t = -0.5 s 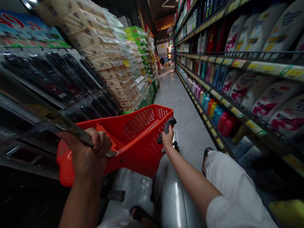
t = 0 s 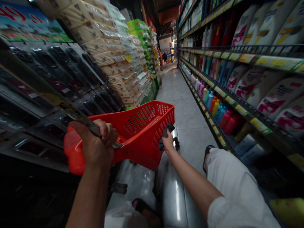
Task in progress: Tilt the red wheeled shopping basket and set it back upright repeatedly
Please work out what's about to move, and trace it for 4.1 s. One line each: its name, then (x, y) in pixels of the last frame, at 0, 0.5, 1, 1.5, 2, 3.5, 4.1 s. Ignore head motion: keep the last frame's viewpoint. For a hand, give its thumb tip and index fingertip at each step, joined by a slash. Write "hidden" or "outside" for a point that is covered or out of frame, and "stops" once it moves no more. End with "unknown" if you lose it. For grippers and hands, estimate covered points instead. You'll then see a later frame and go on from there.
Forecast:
red wheeled shopping basket: (137, 136) (138, 136) (138, 136) (138, 135) (142, 133) (140, 125) (136, 129)
dark gray cleaning cloth: hidden (161, 144) (153, 144) (155, 149) (156, 154) (137, 128) (144, 127)
left hand: (62, 117)/(104, 138) (59, 119)/(104, 137) (75, 114)/(106, 136) (77, 115)/(107, 135) (91, 107)/(117, 125) (95, 106)/(119, 121) (96, 105)/(120, 121)

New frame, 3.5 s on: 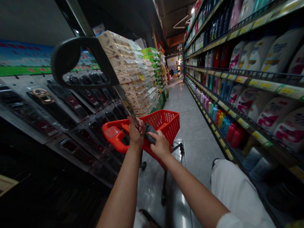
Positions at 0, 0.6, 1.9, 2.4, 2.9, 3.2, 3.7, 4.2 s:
red wheeled shopping basket: (154, 130) (152, 132) (154, 132) (153, 134) (154, 134) (153, 133) (153, 135) (152, 138)
dark gray cleaning cloth: (150, 134) (155, 133) hidden (166, 140) (165, 138) (159, 142) (168, 141) (151, 133)
left hand: (128, 115)/(140, 126) (128, 115)/(140, 126) (127, 115)/(139, 127) (127, 117)/(138, 129) (128, 117)/(139, 129) (129, 117)/(140, 128) (127, 118)/(138, 129) (120, 120)/(142, 124)
right hand: (154, 143)/(148, 132) (154, 146)/(155, 130) unknown

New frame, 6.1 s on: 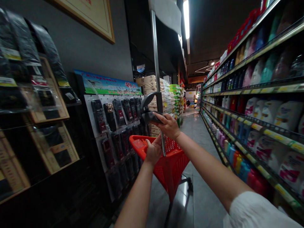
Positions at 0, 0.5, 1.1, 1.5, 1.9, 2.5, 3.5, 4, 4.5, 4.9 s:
red wheeled shopping basket: (166, 163) (165, 161) (165, 155) (167, 152) (162, 153) (160, 155) (166, 154) stops
dark gray cleaning cloth: (151, 118) (166, 152) (173, 155) (177, 168) (180, 159) (175, 148) (186, 143) (193, 139) (190, 141) (178, 146)
left hand: (148, 137)/(162, 132) (149, 134)/(165, 137) (153, 144)/(154, 148) (161, 144)/(160, 148) (165, 144)/(164, 148) (148, 144)/(149, 145) (159, 144)/(157, 146) (171, 143)/(170, 148) (172, 140)/(169, 148) (170, 139)/(170, 148)
right hand: (157, 124)/(149, 122) (172, 160)/(164, 157) (171, 166)/(172, 153) (174, 172)/(176, 160) (178, 164)/(178, 151) (183, 155)/(174, 151) (190, 156)/(185, 144) (195, 151)/(191, 140) (187, 154)/(188, 141) (180, 160)/(176, 147)

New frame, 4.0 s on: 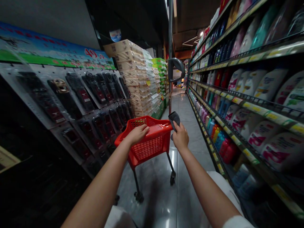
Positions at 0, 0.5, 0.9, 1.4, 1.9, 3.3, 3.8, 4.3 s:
red wheeled shopping basket: (147, 141) (146, 141) (145, 141) (148, 140) (148, 139) (150, 138) (155, 135) (156, 136)
dark gray cleaning cloth: (174, 120) (172, 123) (158, 129) (171, 122) (172, 121) hidden hidden (160, 142)
left hand: (149, 127)/(149, 133) (149, 124)/(148, 133) (147, 123)/(149, 133) (150, 134)/(149, 134) (144, 138)/(143, 132) (150, 140)/(147, 133) (153, 139)/(150, 131) (156, 138)/(153, 130)
right hand: (176, 132)/(173, 122) (168, 137)/(169, 123) (160, 144)/(156, 131) (181, 125)/(171, 123) (178, 133)/(172, 123) unknown

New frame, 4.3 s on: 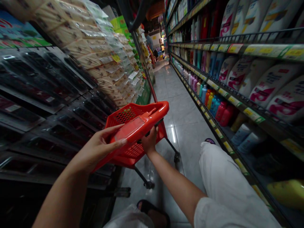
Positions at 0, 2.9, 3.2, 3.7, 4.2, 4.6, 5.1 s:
red wheeled shopping basket: (133, 134) (136, 127) (142, 120) (140, 120) (134, 125) (128, 130) (127, 131)
dark gray cleaning cloth: (148, 132) hidden hidden (165, 121) (155, 95) (151, 100) (142, 107)
left hand: (131, 141)/(128, 126) (128, 143)/(127, 132) (143, 126)/(139, 124) (136, 116)/(139, 127) (132, 121)/(139, 123) (116, 114)/(139, 117) (113, 109)/(133, 110)

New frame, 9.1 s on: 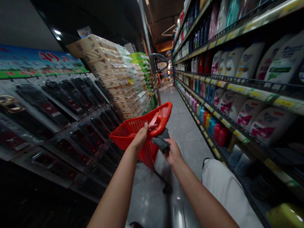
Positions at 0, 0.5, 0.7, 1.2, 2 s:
red wheeled shopping basket: (142, 134) (144, 134) (145, 135) (141, 142) (137, 153)
dark gray cleaning cloth: (161, 141) (164, 114) (165, 118) stops
left hand: (150, 121)/(159, 125) (145, 132)/(146, 131) (149, 132)/(148, 130) (150, 137)/(149, 133) (155, 153)/(152, 154)
right hand: (162, 139)/(162, 130) (169, 120)/(165, 115) (167, 125)/(164, 120) (169, 123)/(166, 120) (161, 126)/(163, 121)

